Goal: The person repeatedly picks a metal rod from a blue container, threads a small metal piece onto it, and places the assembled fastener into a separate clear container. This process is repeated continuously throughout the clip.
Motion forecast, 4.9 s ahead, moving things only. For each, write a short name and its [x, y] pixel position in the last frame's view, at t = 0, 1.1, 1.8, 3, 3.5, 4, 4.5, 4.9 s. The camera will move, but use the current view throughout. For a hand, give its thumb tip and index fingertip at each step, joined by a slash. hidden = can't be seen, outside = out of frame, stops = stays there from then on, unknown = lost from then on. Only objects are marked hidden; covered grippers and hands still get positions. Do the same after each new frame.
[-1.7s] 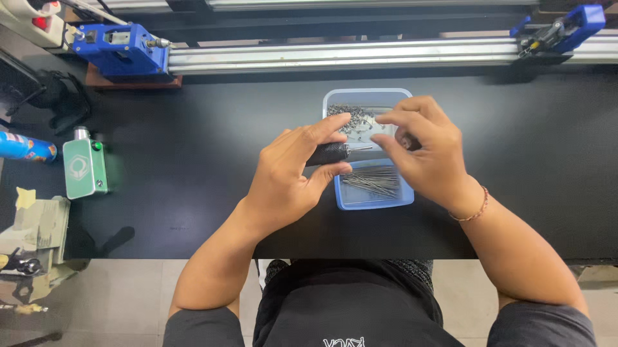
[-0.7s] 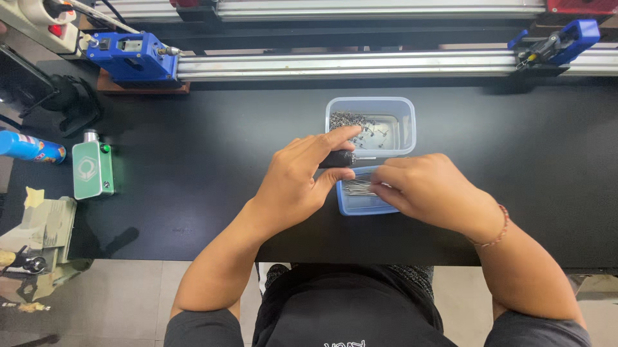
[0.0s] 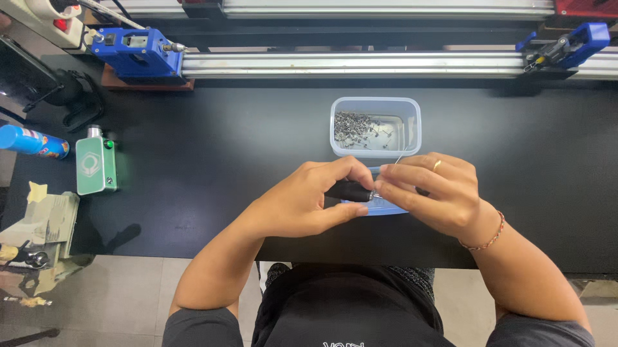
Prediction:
black-handled tool with metal pin: [351, 191] [348, 162] [350, 168] [338, 161] [338, 161] [339, 162] [331, 150] [325, 141]
black oval winding knob: hidden [393, 161] [375, 165] [378, 166] [376, 167] [378, 168] [409, 155] hidden
thin metal rod: [394, 165] [356, 134] [359, 165] hidden hidden hidden hidden hidden
left hand: [368, 212]/[373, 190] [354, 168]/[363, 150] [355, 174]/[365, 151] [349, 166]/[368, 155] [349, 166]/[367, 156] [355, 169]/[372, 151] [343, 160]/[355, 108] [337, 154]/[340, 110]
right hand: [390, 185]/[383, 192] [399, 173]/[394, 147] [389, 170]/[376, 161] [393, 156]/[378, 146] [395, 149]/[374, 150] [391, 146]/[383, 178] [390, 165]/[396, 152] [387, 191]/[389, 194]

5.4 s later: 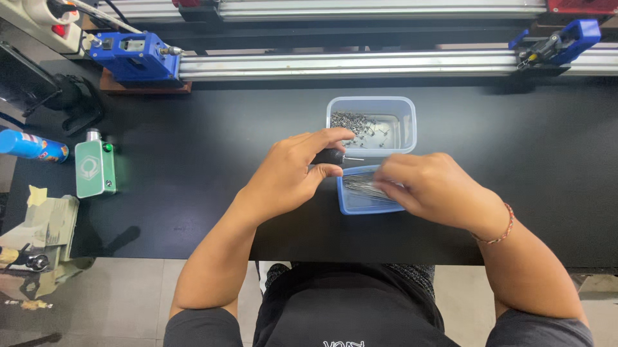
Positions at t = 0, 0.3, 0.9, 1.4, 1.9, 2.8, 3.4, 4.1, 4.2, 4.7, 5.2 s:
black-handled tool with metal pin: [330, 157] [341, 189] [349, 184] [343, 161] [337, 157] [344, 165] [349, 166] [338, 162] [337, 163] [347, 167] [345, 167]
black oval winding knob: hidden hidden hidden [384, 163] [378, 155] [374, 162] [378, 166] [378, 169] [376, 169] [382, 167] [400, 163]
thin metal rod: hidden [367, 184] [374, 166] [347, 137] [345, 131] [358, 158] [361, 180] hidden hidden hidden hidden
left hand: [341, 173]/[352, 137] [355, 194]/[361, 178] [361, 200]/[375, 182] [346, 166]/[355, 148] [340, 160]/[347, 141] [351, 173]/[355, 151] [353, 164]/[358, 127] [353, 169]/[372, 148] [353, 170]/[369, 151] [352, 167]/[358, 135] [359, 177]/[359, 137]
right hand: [383, 185]/[385, 188] [384, 180]/[373, 186] [384, 166]/[375, 176] [389, 176]/[376, 159] [385, 165]/[380, 150] [378, 175]/[364, 155] [380, 153]/[383, 180] [389, 140]/[392, 198] [392, 143]/[374, 169] [380, 178]/[379, 157] [387, 169]/[387, 152]

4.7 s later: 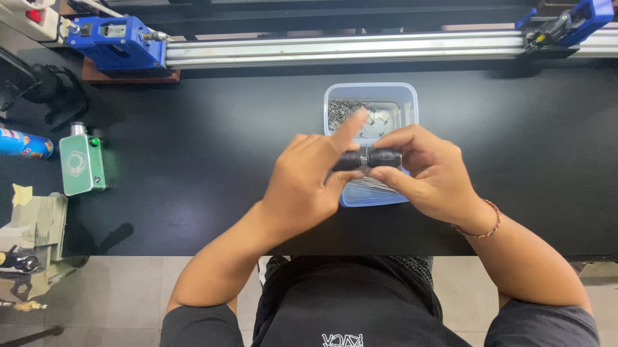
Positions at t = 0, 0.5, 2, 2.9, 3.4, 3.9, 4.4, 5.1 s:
black-handled tool with metal pin: [348, 160] [345, 160] [323, 112] [313, 117] [331, 137] [331, 149] [350, 182] [351, 151]
black oval winding knob: [383, 158] [403, 154] hidden hidden hidden hidden hidden [415, 158]
thin metal rod: hidden hidden hidden hidden hidden hidden [386, 153] [360, 120]
left hand: [352, 160]/[359, 126] [360, 170]/[360, 127] [316, 109]/[332, 97] [326, 126]/[323, 92] [337, 146]/[342, 131] [341, 154]/[353, 130] [365, 205]/[367, 182] [356, 159]/[366, 137]
right hand: [381, 170]/[380, 147] [389, 161]/[389, 143] [364, 167]/[367, 164] [368, 103]/[359, 108] [384, 177]/[388, 180] [391, 171]/[392, 174] [381, 173]/[377, 183] [406, 169]/[396, 157]

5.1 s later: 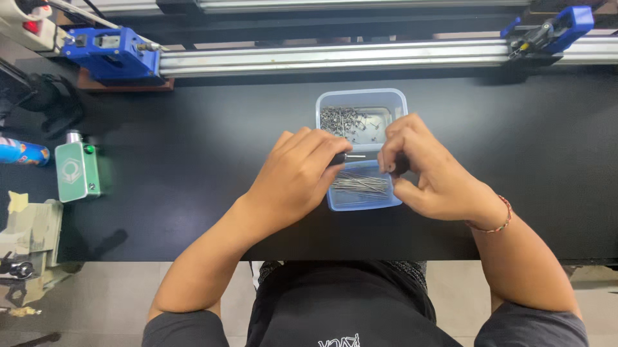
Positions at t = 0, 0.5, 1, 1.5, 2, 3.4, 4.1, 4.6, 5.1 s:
black-handled tool with metal pin: [338, 158] [353, 150] [340, 156] [337, 159] [335, 159] [347, 161] [314, 133] [321, 151] [333, 185]
black oval winding knob: [400, 164] [380, 150] [373, 154] [376, 161] [374, 162] [376, 162] hidden hidden hidden
thin metal rod: [346, 128] [363, 139] [357, 131] hidden hidden hidden hidden hidden hidden
left hand: [342, 166]/[352, 144] [352, 155]/[363, 134] [347, 169]/[351, 144] [349, 163]/[364, 149] [345, 163]/[362, 151] [331, 144]/[356, 123] [312, 143]/[325, 105] [330, 164]/[344, 127] [352, 213]/[356, 185]
right hand: [392, 174]/[381, 163] [392, 158]/[390, 138] [380, 171]/[362, 143] [380, 179]/[382, 150] [379, 186]/[384, 146] [367, 176]/[376, 150] [374, 185]/[384, 192] [373, 182]/[375, 183] [384, 164]/[370, 173]

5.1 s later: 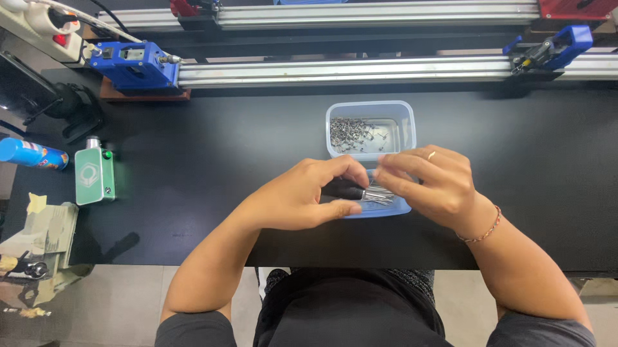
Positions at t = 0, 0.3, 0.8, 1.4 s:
black-handled tool with metal pin: [344, 190] [347, 184] [345, 161] [348, 165]
black oval winding knob: hidden hidden [389, 166] [373, 163]
thin metal rod: [377, 173] [378, 163] [351, 137] [358, 157]
left hand: [362, 216]/[366, 190] [363, 200]/[375, 183] [351, 166]/[359, 146] [351, 170]/[360, 151]
right hand: [392, 171]/[379, 179] [385, 166]/[372, 174] [391, 178]/[379, 160] [385, 172]/[375, 158]

